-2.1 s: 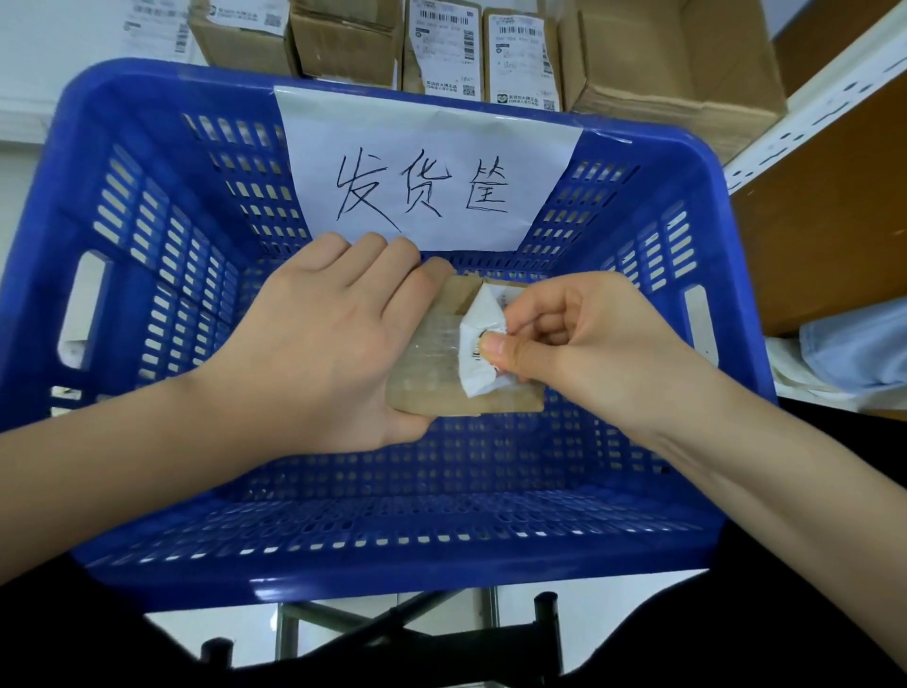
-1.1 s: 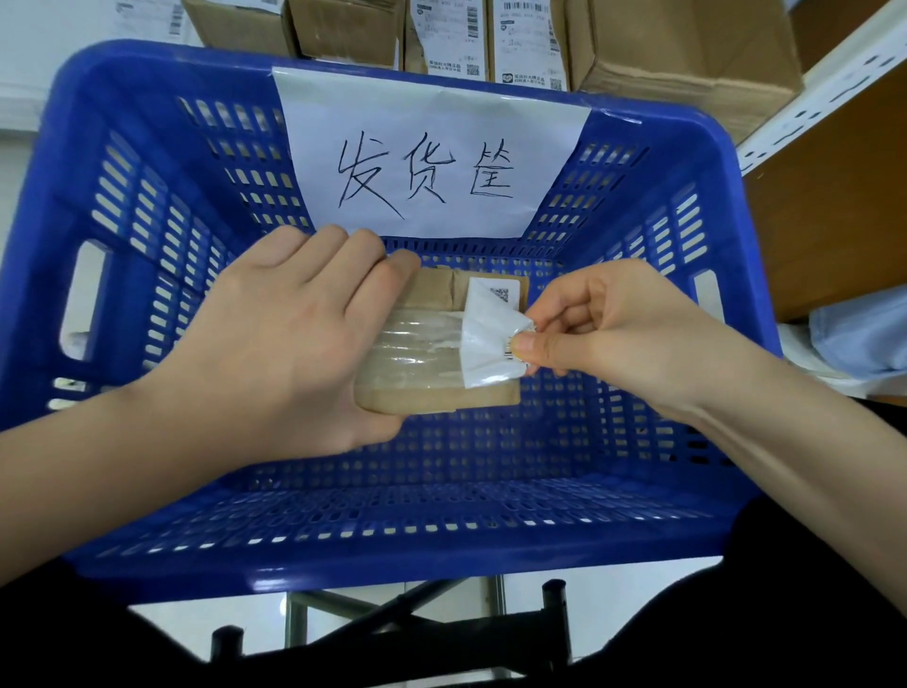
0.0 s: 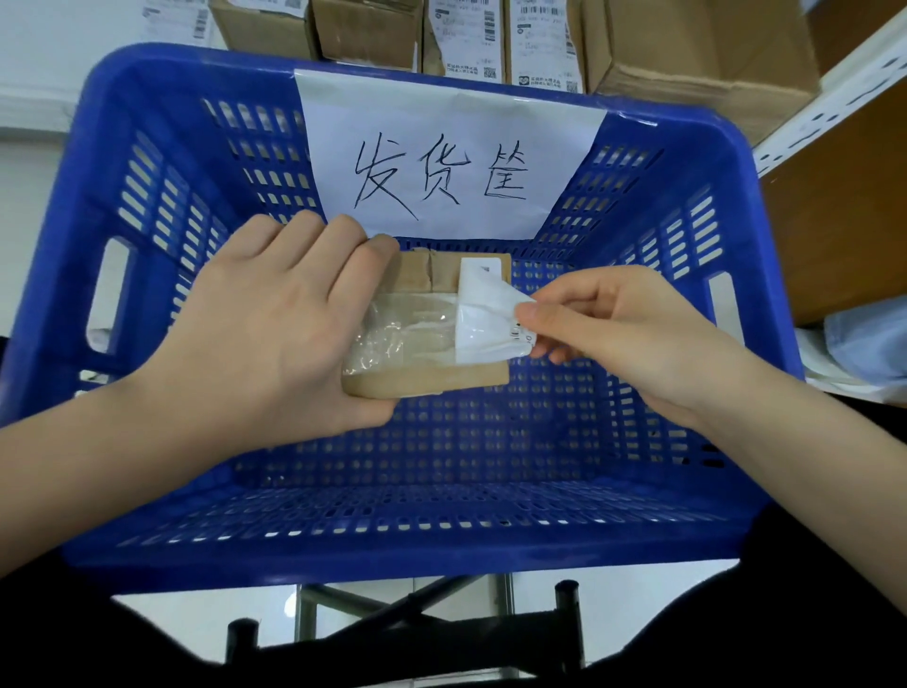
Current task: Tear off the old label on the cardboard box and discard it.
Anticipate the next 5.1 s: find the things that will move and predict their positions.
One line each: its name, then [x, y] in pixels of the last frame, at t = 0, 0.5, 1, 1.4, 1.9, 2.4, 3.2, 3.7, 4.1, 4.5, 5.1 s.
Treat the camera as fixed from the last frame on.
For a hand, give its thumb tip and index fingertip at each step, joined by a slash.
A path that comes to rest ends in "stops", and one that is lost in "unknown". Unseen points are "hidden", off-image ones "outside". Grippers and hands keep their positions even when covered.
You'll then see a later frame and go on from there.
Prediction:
small taped cardboard box: [380, 326] [390, 326] [406, 318] [419, 295] [418, 283] [421, 293] [429, 306] [429, 314] [426, 315] [434, 332] [416, 326]
crumpled old white label: [489, 314] [501, 309] [504, 300] [526, 275] [523, 265] [514, 282] [527, 291] [530, 300] [525, 295] [525, 296] [557, 287]
left hand: [380, 374]/[349, 253] [395, 379]/[360, 253] [400, 373]/[373, 245] [434, 352]/[385, 234] [432, 342]/[388, 220] [417, 347]/[387, 224] [422, 361]/[396, 236] [420, 373]/[391, 244] [436, 365]/[411, 214] [438, 385]/[444, 232] [430, 378]/[492, 240]
right hand: [509, 310]/[513, 328] [525, 306]/[517, 306] [523, 294]/[540, 292] [559, 244]/[561, 255] [564, 261]/[526, 261] [550, 295]/[529, 287] [515, 295]/[537, 308] [520, 305]/[532, 319] [520, 291]/[544, 305] [514, 307]/[552, 310] [590, 263]/[538, 275]

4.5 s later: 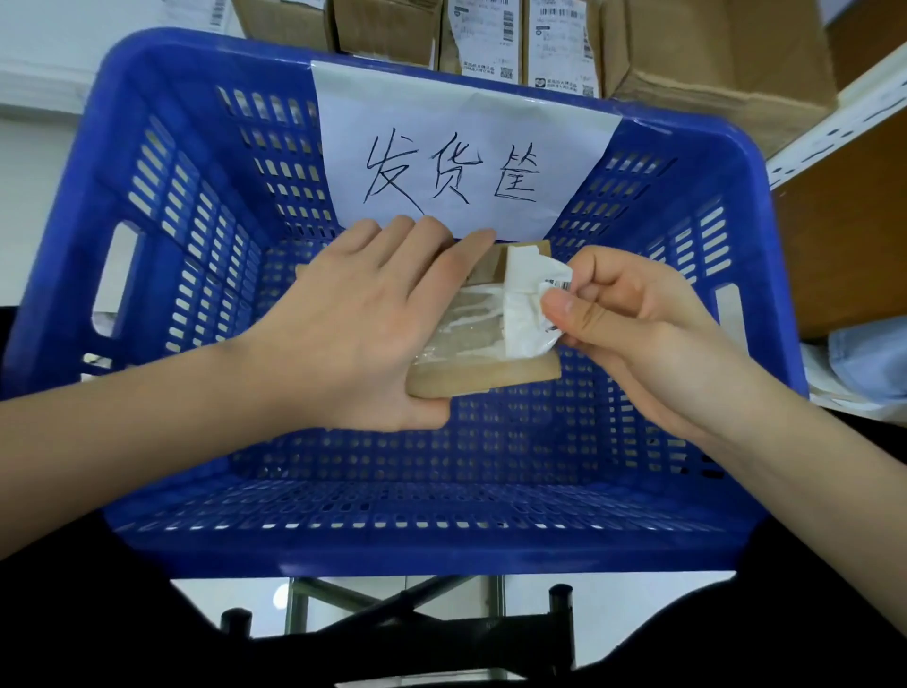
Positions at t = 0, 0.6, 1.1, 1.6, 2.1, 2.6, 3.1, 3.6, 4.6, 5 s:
small taped cardboard box: [439, 332] [422, 326] [429, 322] [421, 322] [429, 324] [433, 338] [431, 336] [424, 317] [425, 315] [434, 332]
crumpled old white label: [533, 301] [566, 294] [549, 291] [530, 285] [532, 278] [528, 300] [534, 306] [543, 279] [562, 274] [546, 295]
left hand: [441, 385]/[453, 232] [434, 378]/[502, 243] [437, 367]/[500, 264] [428, 368]/[479, 269] [444, 367]/[480, 265] [417, 390]/[451, 288] [419, 384]/[460, 282] [430, 361]/[465, 256] [434, 366]/[474, 262] [440, 376]/[483, 283]
right hand: [521, 311]/[559, 316] [601, 271]/[547, 280] [564, 285]/[580, 297] [558, 287]/[544, 294] [527, 283]/[542, 287] [517, 304]/[539, 328] [539, 268]/[538, 308] [539, 278]/[548, 300] [574, 268]/[583, 295] [558, 282]/[579, 311]

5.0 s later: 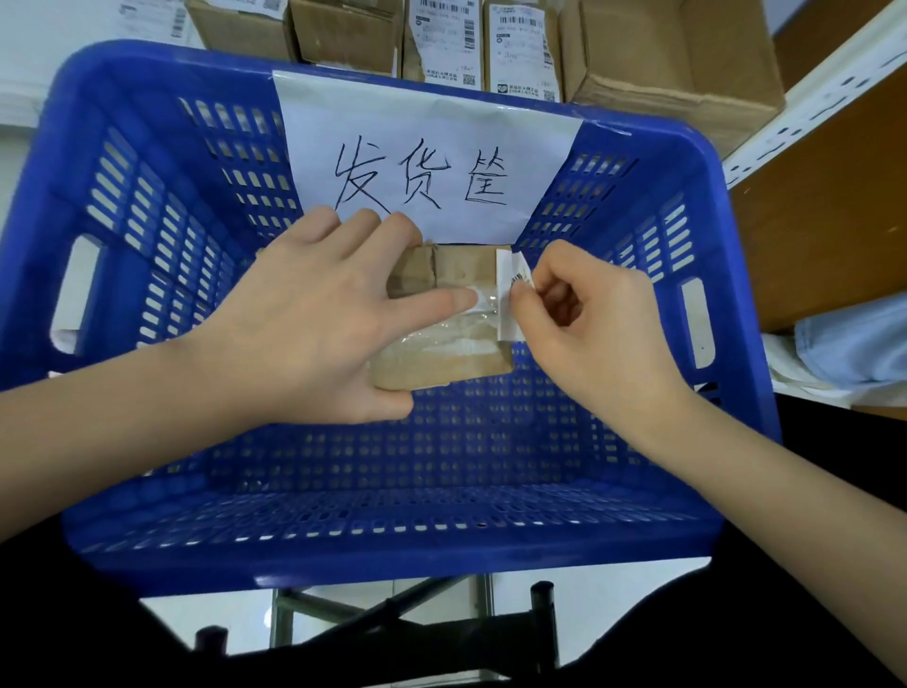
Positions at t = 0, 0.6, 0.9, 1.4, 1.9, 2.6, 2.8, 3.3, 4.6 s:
small taped cardboard box: [401, 335] [397, 339] [397, 342] [402, 331] [389, 321] [396, 307] [391, 305] [395, 306] [414, 203]
crumpled old white label: [510, 294] [506, 299] [509, 305] [531, 295] [556, 286] [503, 287] [509, 281] [506, 283] [497, 172]
left hand: [409, 378]/[448, 284] [408, 379]/[447, 285] [404, 381]/[450, 288] [414, 381]/[462, 277] [400, 377]/[450, 267] [409, 359]/[443, 258] [407, 356]/[434, 258] [411, 359]/[433, 266] [411, 273]/[430, 167]
right hand: [521, 281]/[543, 308] [489, 292]/[505, 302] [490, 299]/[515, 311] [506, 297]/[498, 296] [545, 265]/[519, 279] [518, 283]/[511, 267] [511, 267]/[523, 262] [504, 266]/[522, 265] [479, 197]/[503, 198]

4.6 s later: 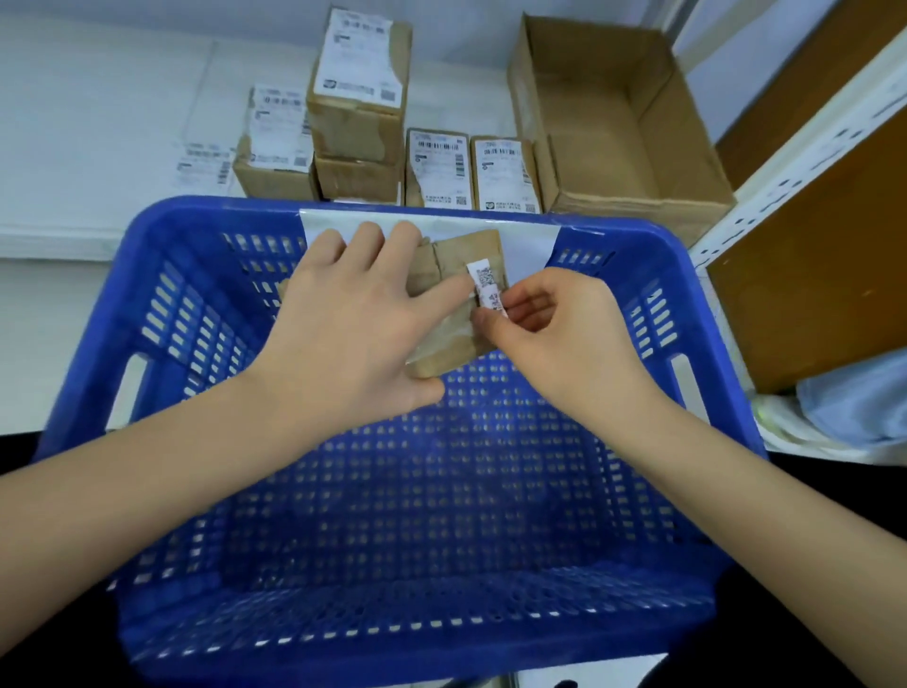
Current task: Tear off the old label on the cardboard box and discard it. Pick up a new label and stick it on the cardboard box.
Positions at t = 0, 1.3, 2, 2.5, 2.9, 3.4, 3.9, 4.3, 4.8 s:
small taped cardboard box: [418, 315] [543, 137] [553, 98] [543, 109] [550, 106] [554, 171] [462, 235] [319, 264] [257, 246]
crumpled old white label: [486, 288] [685, 104] [613, 160] [584, 187] [622, 175] hidden hidden hidden hidden
left hand: [418, 373]/[431, 285] [537, 215]/[541, 123] [569, 149]/[563, 75] [553, 160]/[549, 85] [564, 155]/[559, 80] [568, 226]/[573, 126] [442, 318]/[447, 150] [285, 323]/[307, 174] [188, 253]/[198, 145]
right hand: [472, 308]/[493, 308] [668, 114]/[667, 99] [607, 173]/[615, 169] [576, 197]/[588, 190] [614, 86]/[611, 54] [594, 235]/[589, 83] [538, 291]/[518, 179] [374, 339]/[324, 188] [260, 319]/[261, 211]

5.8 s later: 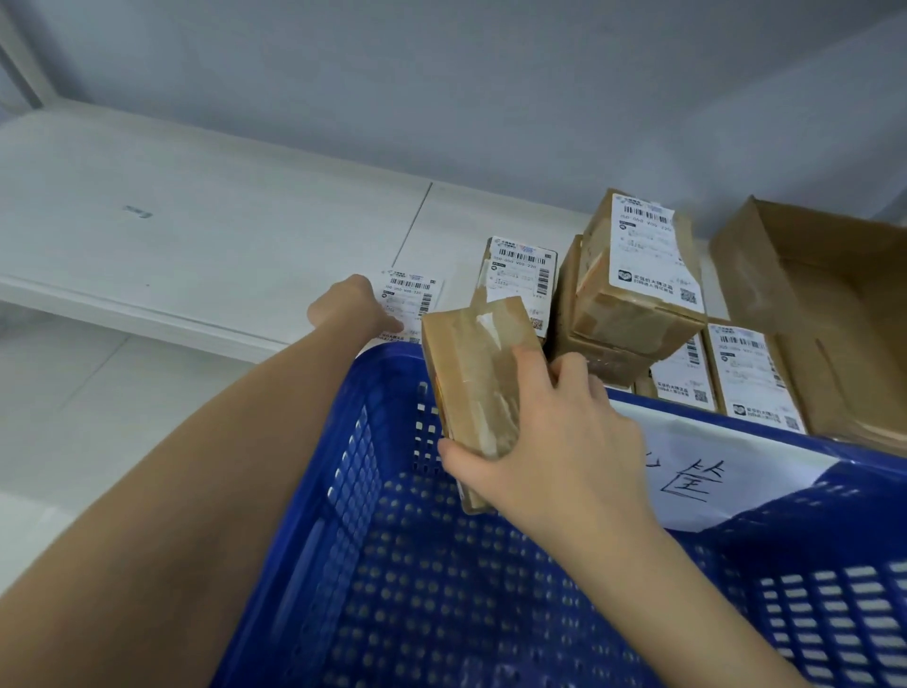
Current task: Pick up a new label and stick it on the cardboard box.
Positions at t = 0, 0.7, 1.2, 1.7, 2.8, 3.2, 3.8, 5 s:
small taped cardboard box: [485, 390] [491, 394] [486, 393] [547, 428] outside outside outside outside
flat new shipping label: [407, 305] [408, 297] [415, 293] [395, 232] [775, 540] [863, 621] [809, 558] [880, 606]
left hand: [401, 326]/[367, 313] [376, 312]/[362, 301] [385, 305]/[367, 293] [365, 249]/[358, 245] [765, 619]/[741, 584] outside/[807, 635] [851, 663]/[773, 571] outside/[835, 648]
right hand: [429, 433]/[500, 343] [434, 438]/[509, 348] [430, 436]/[503, 347] [483, 480]/[569, 370] outside outside outside outside

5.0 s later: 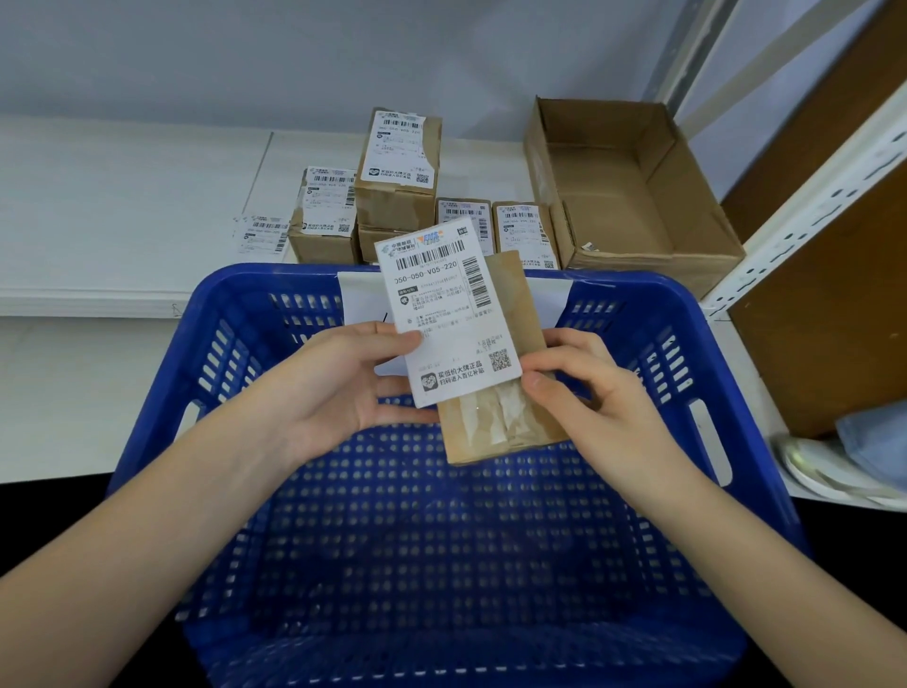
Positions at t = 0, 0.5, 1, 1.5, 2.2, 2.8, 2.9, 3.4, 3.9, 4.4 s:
small taped cardboard box: [507, 383] [509, 386] [505, 386] [507, 390] [484, 431] [473, 429] [473, 429] [474, 410] [479, 426] [477, 447]
flat new shipping label: [448, 311] [450, 313] [449, 313] [459, 311] [452, 343] [437, 339] [437, 336] [454, 334] [477, 340] [466, 357]
left hand: [428, 344]/[435, 340] [430, 344]/[441, 337] [430, 343]/[445, 332] [436, 340]/[429, 339] [512, 404]/[481, 384] [479, 389]/[481, 387] [469, 379]/[471, 379] [448, 342]/[448, 345] [480, 379]/[472, 372] [475, 391]/[470, 395]
right hand: [520, 377]/[504, 370] [521, 378]/[506, 370] [518, 377]/[506, 369] [519, 372]/[506, 369] [494, 391]/[479, 386] [484, 401]/[471, 399] [484, 402]/[472, 401] [489, 393]/[478, 391] [509, 373]/[480, 385] [483, 403]/[476, 406]

